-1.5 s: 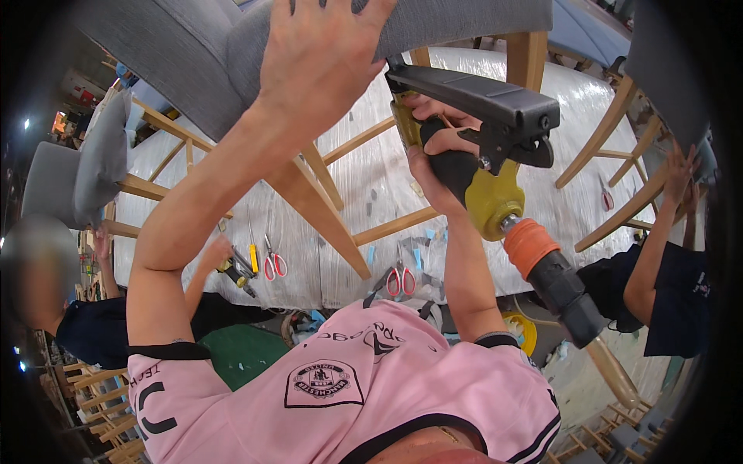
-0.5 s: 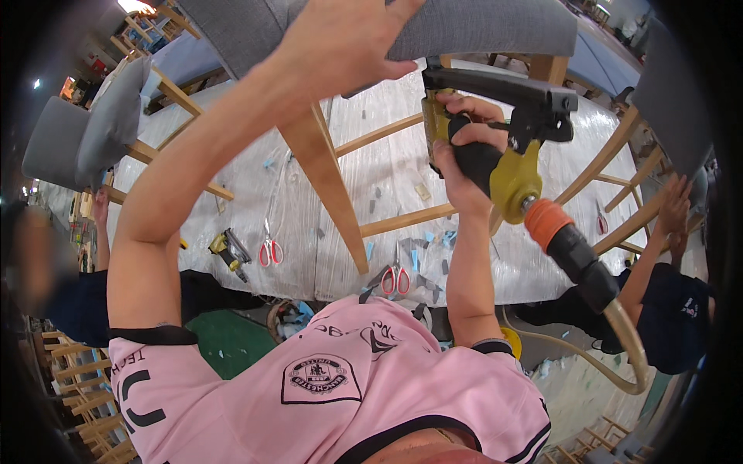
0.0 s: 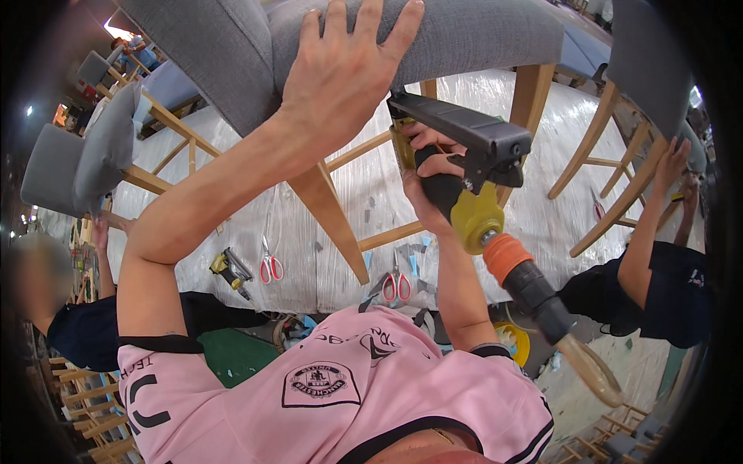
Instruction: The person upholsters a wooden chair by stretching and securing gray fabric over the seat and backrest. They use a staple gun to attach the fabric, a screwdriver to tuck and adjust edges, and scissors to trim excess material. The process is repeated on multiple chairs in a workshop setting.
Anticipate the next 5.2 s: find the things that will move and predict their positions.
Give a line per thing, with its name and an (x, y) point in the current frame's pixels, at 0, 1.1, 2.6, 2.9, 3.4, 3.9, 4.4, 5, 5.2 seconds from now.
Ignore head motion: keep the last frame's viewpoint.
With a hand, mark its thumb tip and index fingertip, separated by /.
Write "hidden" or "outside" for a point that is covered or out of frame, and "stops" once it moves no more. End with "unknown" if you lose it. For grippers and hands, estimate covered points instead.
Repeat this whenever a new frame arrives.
wooden chair with gray upholstery: (389, 75) (389, 75) (389, 75) (389, 75) (389, 75) (363, 62) (332, 35) (366, 75) (387, 96)
yellow and black pneumatic staple gun: (459, 174) (406, 242) (366, 207) (378, 224) (360, 278) (458, 283) (452, 271) stops
left hand: (376, 52)/outside (343, 66)/(393, 3) (328, 82)/outside (317, 88)/(354, 2) (299, 93)/outside (274, 71)/(210, 63) (275, 75)/(245, 68) (303, 120)/(271, 110) (330, 140)/(298, 128)
right hand: (411, 169)/(417, 147) (395, 188)/(405, 179) (374, 177)/(373, 149) (375, 179)/(374, 155) (368, 206)/(385, 198) (459, 269)/(466, 264) (440, 276)/(437, 285) (549, 117)/(532, 112) (557, 125)/(519, 125)

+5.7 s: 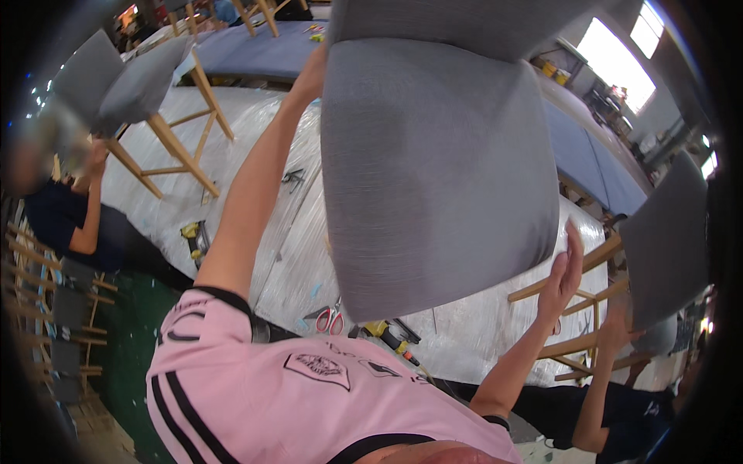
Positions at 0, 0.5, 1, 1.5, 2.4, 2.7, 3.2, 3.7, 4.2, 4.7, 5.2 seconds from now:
wooden chair with gray upholstery: (435, 151) (407, 162) (416, 158) (404, 155) (418, 132) (408, 129) (410, 132) (432, 150) (401, 145) (450, 105) (436, 118)
left hand: (352, 62)/(346, 45) (346, 65)/(347, 51) (353, 75)/(321, 63) (301, 99)/(328, 100) (303, 21)/(314, 31) (335, 3)/outside (277, 211)/(293, 162) (289, 155)/(308, 101) (283, 95)/(266, 64) (338, 83)/(338, 42) (353, 39)/(333, 29)
right hand: (550, 253)/(556, 227) (478, 202)/(499, 152) (480, 200)/(501, 152) (481, 192)/(501, 146) (482, 147)/(497, 108) (473, 109)/(483, 79) (517, 121)/(528, 105) (560, 224)/(538, 214) (517, 169)/(495, 163) (478, 148)/(501, 136) (470, 181)/(493, 179)

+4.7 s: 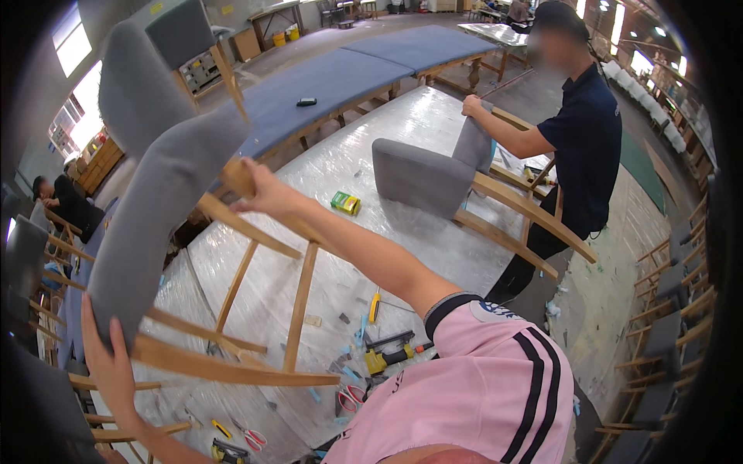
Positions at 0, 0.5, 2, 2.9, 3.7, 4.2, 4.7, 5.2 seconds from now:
wooden chair with gray upholstery: (180, 215) (190, 230) (216, 330) stops
scissors with red and white handles: (351, 396) (351, 396) (351, 396) (351, 396) (347, 400) (344, 340) (310, 325) (303, 319)
left hand: (113, 315)/(87, 290) (94, 265)/(84, 270) (265, 317)/(257, 312) (290, 319)/(284, 303) (264, 310)/(244, 311) (242, 299)/(253, 308) (237, 302)/(255, 311) (246, 300)/(260, 309)
right hand: (240, 200)/(247, 165) (268, 223)/(280, 198) (270, 313)/(266, 291) (373, 337)/(372, 335) (354, 406)/(351, 400) (341, 362)/(323, 349) (309, 327)/(299, 339) (299, 324)/(290, 335)

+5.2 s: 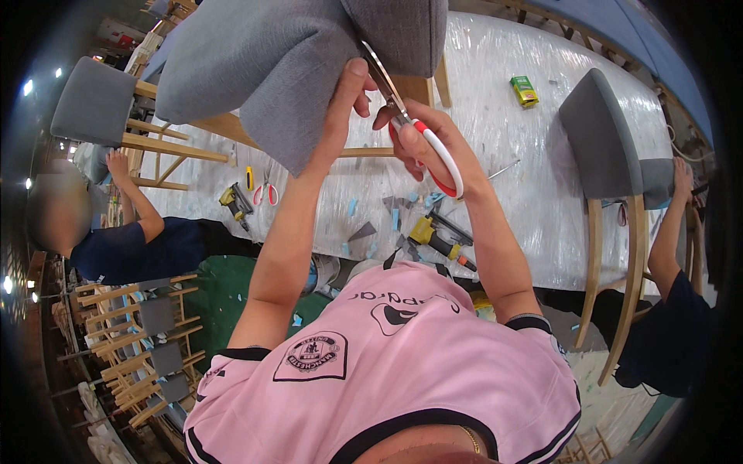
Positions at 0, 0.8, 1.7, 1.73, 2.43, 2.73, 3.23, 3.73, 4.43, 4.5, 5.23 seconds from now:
scissors with red and white handles: (409, 125) (411, 144) (420, 197) (414, 194) (422, 148) (419, 157) (485, 233) (475, 238) stops
gray fabric scrap: hidden hidden (458, 120) (458, 121) (487, 115) (497, 120) (412, 203) (384, 199) stops
left hand: (361, 59)/(369, 84) (377, 132)/(377, 117) (437, 127)/(450, 113) (438, 129)/(451, 116) (467, 132)/(473, 114) (490, 148)/(489, 128) (393, 214)/(401, 198) (316, 123)/(322, 110) (346, 83)/(362, 60) (355, 89)/(371, 70) (320, 66)/(333, 52)
right hand: (400, 125)/(378, 133) (387, 154)/(392, 139) (398, 189)/(432, 156) (394, 182)/(430, 149) (403, 141)/(423, 134) (405, 137)/(413, 153) (475, 234)/(490, 231) (402, 118)/(414, 106) (383, 102)/(386, 87) (403, 136)/(405, 128) (450, 148)/(452, 144)

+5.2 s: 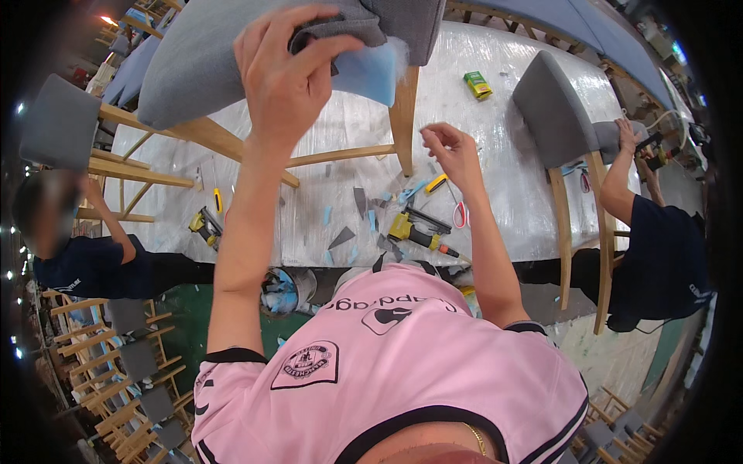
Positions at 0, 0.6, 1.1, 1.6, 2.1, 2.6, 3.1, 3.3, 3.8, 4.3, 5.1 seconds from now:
scissors with red and white handles: (461, 211) (463, 212) (426, 147) (398, 132) (429, 160) (474, 206) (469, 207) stops
light blue foam scrap: (390, 79) (390, 79) (390, 79) (390, 79) (405, 79) (415, 178) (384, 173) (384, 173) hidden hidden hidden
left hand: (335, 53)/(350, 40) (377, 49)/(359, 27) (380, 37)/(367, 9) (384, 39)/(371, 11) (399, 62)/(416, 23) (394, 197)/(397, 178) (305, 105)/(336, 86) (328, 89)/(363, 73) (367, 88)/(378, 77) (378, 87)/(387, 90) (347, 93)/(369, 95)
right hand: (427, 139)/(427, 136) (462, 218)/(475, 211) (399, 163)/(429, 127) (364, 146)/(396, 119) (404, 157)/(419, 145) (466, 187)/(472, 183) (388, 88)/(393, 113) (391, 85)/(396, 111) (395, 79)/(404, 108) (393, 81)/(385, 95) (382, 94)/(360, 117)

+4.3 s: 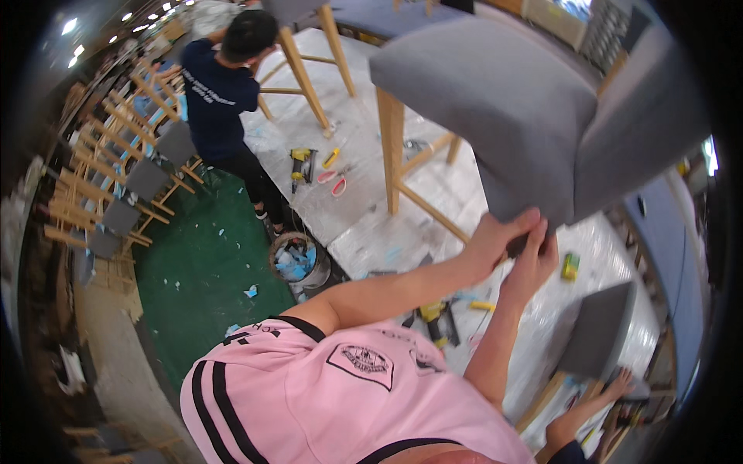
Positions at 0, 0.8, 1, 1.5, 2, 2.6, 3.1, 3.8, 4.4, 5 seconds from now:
left hand: (531, 213)/(530, 218) (512, 198)/(517, 210) (510, 195)/(518, 204) (518, 205)/(521, 203) (475, 195)/(483, 204) (554, 170)/(566, 133) (551, 166)/(567, 129) (557, 174)/(577, 141) (550, 163)/(562, 137) (559, 167)/(574, 125)
right hand: (542, 217)/(528, 220) (529, 219)/(503, 218) (536, 224)/(515, 223) (518, 223)/(504, 226) (502, 218)/(495, 239) (497, 211)/(488, 237) (490, 215)/(484, 241) (481, 211)/(480, 237) (477, 213)/(478, 233) (501, 225)/(495, 239)

